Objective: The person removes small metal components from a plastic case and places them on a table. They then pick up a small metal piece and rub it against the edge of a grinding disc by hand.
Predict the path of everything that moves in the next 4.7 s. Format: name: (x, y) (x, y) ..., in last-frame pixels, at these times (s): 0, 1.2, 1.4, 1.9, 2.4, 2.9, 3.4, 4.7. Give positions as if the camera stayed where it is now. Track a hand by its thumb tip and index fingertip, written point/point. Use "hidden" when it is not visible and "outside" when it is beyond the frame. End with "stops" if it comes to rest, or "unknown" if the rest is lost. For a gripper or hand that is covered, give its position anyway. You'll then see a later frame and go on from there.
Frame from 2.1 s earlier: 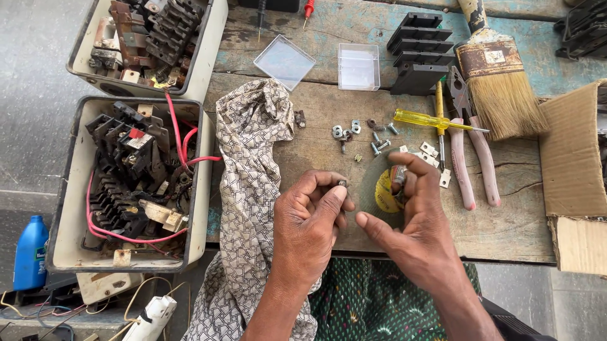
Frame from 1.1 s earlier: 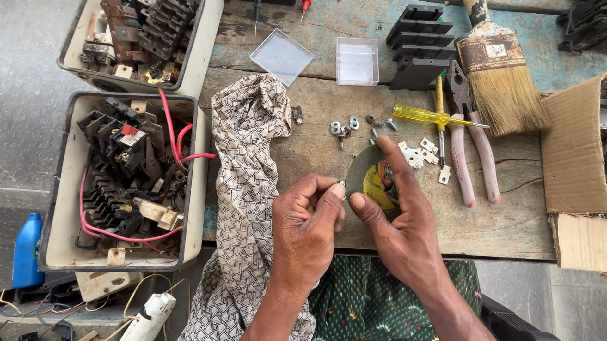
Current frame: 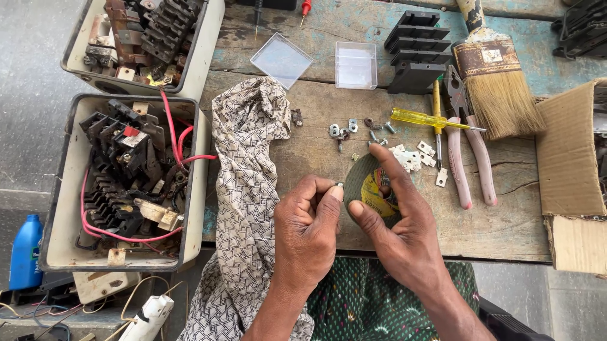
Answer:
small metal contact piece: (340, 186) (346, 186) (346, 186) (336, 180) (334, 179) (337, 182) (327, 179) (326, 175)
left hand: (339, 191)/(343, 199) (340, 194)/(349, 197) (344, 192)/(350, 198) (334, 186)/(340, 196) (334, 185)/(339, 196) (338, 188)/(342, 201) (327, 185)/(333, 199) (326, 183)/(331, 197)
right hand: (351, 210)/(376, 151) (358, 196)/(383, 140) (358, 195)/(382, 140) (350, 201)/(380, 149) (348, 200)/(381, 147) (351, 191)/(390, 140) (345, 191)/(388, 141) (350, 199)/(392, 149)

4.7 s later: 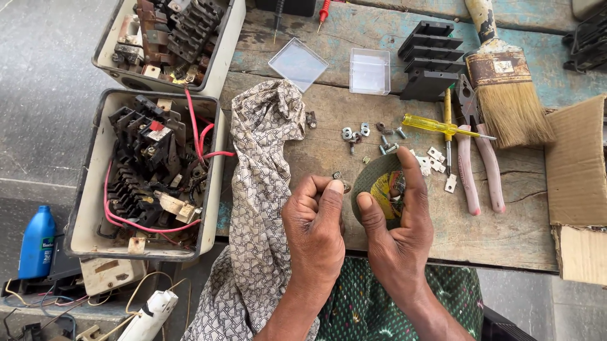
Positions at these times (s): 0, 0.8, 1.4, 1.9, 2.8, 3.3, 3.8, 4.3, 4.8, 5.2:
green grinding disc with yellow label: (388, 190) (379, 190) (383, 174) (377, 201) (384, 204) (385, 199) (403, 211) (411, 197) (394, 193) (390, 193)
small metal contact piece: (338, 176) (333, 179) (340, 183) (336, 180) (340, 183) (350, 190) (344, 183) (347, 187) stops
left hand: (337, 184)/(342, 198) (334, 185)/(340, 200) (340, 189)/(345, 201) (338, 188)/(343, 199) (344, 190)/(347, 203) (352, 197)/(353, 206) (342, 190)/(346, 205) (344, 195)/(349, 206) (348, 197)/(352, 201) (346, 189)/(355, 199)
right hand: (361, 200)/(402, 154) (355, 199)/(394, 153) (356, 185)/(401, 135) (355, 204)/(403, 159) (363, 204)/(399, 164) (366, 203)/(404, 165) (381, 217)/(426, 174) (388, 204)/(440, 157) (371, 201)/(415, 153) (367, 198)/(408, 152)

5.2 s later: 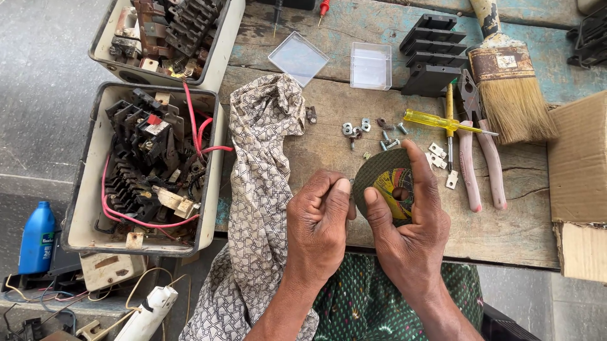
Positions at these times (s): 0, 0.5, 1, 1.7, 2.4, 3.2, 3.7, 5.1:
green grinding disc with yellow label: (391, 188) (391, 187) (389, 180) (389, 193) (390, 184) (397, 178) (398, 184) (397, 175)
left hand: (346, 183)/(355, 193) (351, 190)/(353, 193) (348, 191)/(352, 196) (350, 192)/(352, 198) (352, 194)/(353, 204) (348, 191)/(355, 195) (353, 189)/(361, 188) (356, 191)/(359, 196)
right hand: (367, 192)/(410, 145) (366, 191)/(405, 142) (365, 187)/(405, 137) (363, 200)/(397, 149) (367, 188)/(407, 140) (374, 183)/(415, 136) (374, 187)/(413, 141) (375, 178)/(416, 133)

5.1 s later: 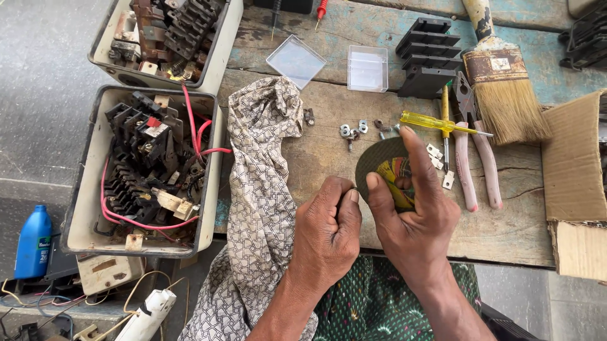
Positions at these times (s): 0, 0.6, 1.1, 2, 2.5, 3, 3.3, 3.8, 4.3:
green grinding disc with yellow label: (394, 176) (392, 177) (394, 174) (394, 190) (404, 173) (391, 181) (388, 183) (392, 186) (392, 185)
left hand: (354, 192)/(356, 197) (348, 190)/(351, 197) (351, 191)/(355, 202) (353, 194)/(358, 201) (358, 197)/(359, 204) (357, 195)/(359, 207) (362, 196)/(361, 208) (352, 188)/(355, 197) (344, 184)/(350, 192)
right hand: (372, 179)/(412, 134) (370, 180)/(397, 132) (372, 178)/(396, 126) (373, 193)/(409, 153) (378, 174)/(417, 127) (375, 195)/(372, 179) (372, 199)/(368, 189) (377, 187)/(378, 171) (376, 192)/(405, 147)

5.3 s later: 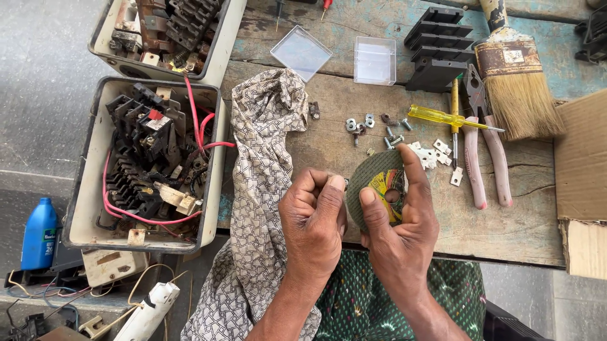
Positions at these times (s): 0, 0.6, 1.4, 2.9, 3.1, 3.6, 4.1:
green grinding disc with yellow label: (386, 191) (389, 173) (391, 190) (402, 191) (398, 177) (395, 185) (395, 193)
left hand: (338, 180)/(341, 192) (341, 183)/(342, 195) (345, 190)/(343, 202) (360, 195)/(356, 206) (359, 194)/(356, 204) (352, 190)/(352, 203) (352, 186)/(356, 200)

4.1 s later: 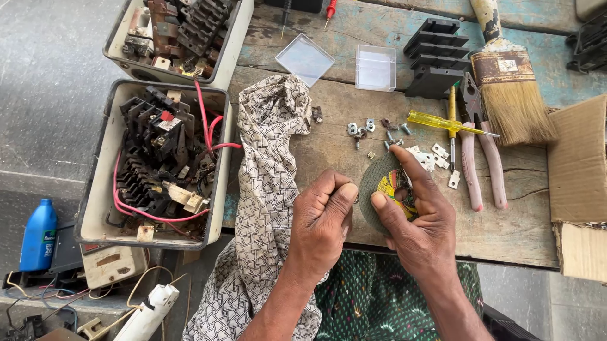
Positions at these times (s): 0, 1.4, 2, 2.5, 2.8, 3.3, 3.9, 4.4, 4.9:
green grinding disc with yellow label: (395, 193) (397, 178) (393, 199) (401, 187) (402, 194) (429, 191) (419, 178) (395, 175) (393, 170)
left hand: (353, 186)/(357, 200) (359, 190)/(361, 203) (353, 184)/(356, 198) (363, 188)/(363, 206) (363, 189)/(361, 207) (355, 184)/(359, 202) (360, 186)/(362, 206) (367, 192)/(366, 207) (357, 189)/(370, 203)
right hand: (374, 195)/(396, 148) (379, 183)/(407, 137) (373, 199)/(402, 156) (381, 194)/(408, 149) (381, 197)/(406, 151) (411, 194)/(446, 150) (403, 177)/(437, 133) (375, 205)/(373, 188) (375, 191)/(374, 179)

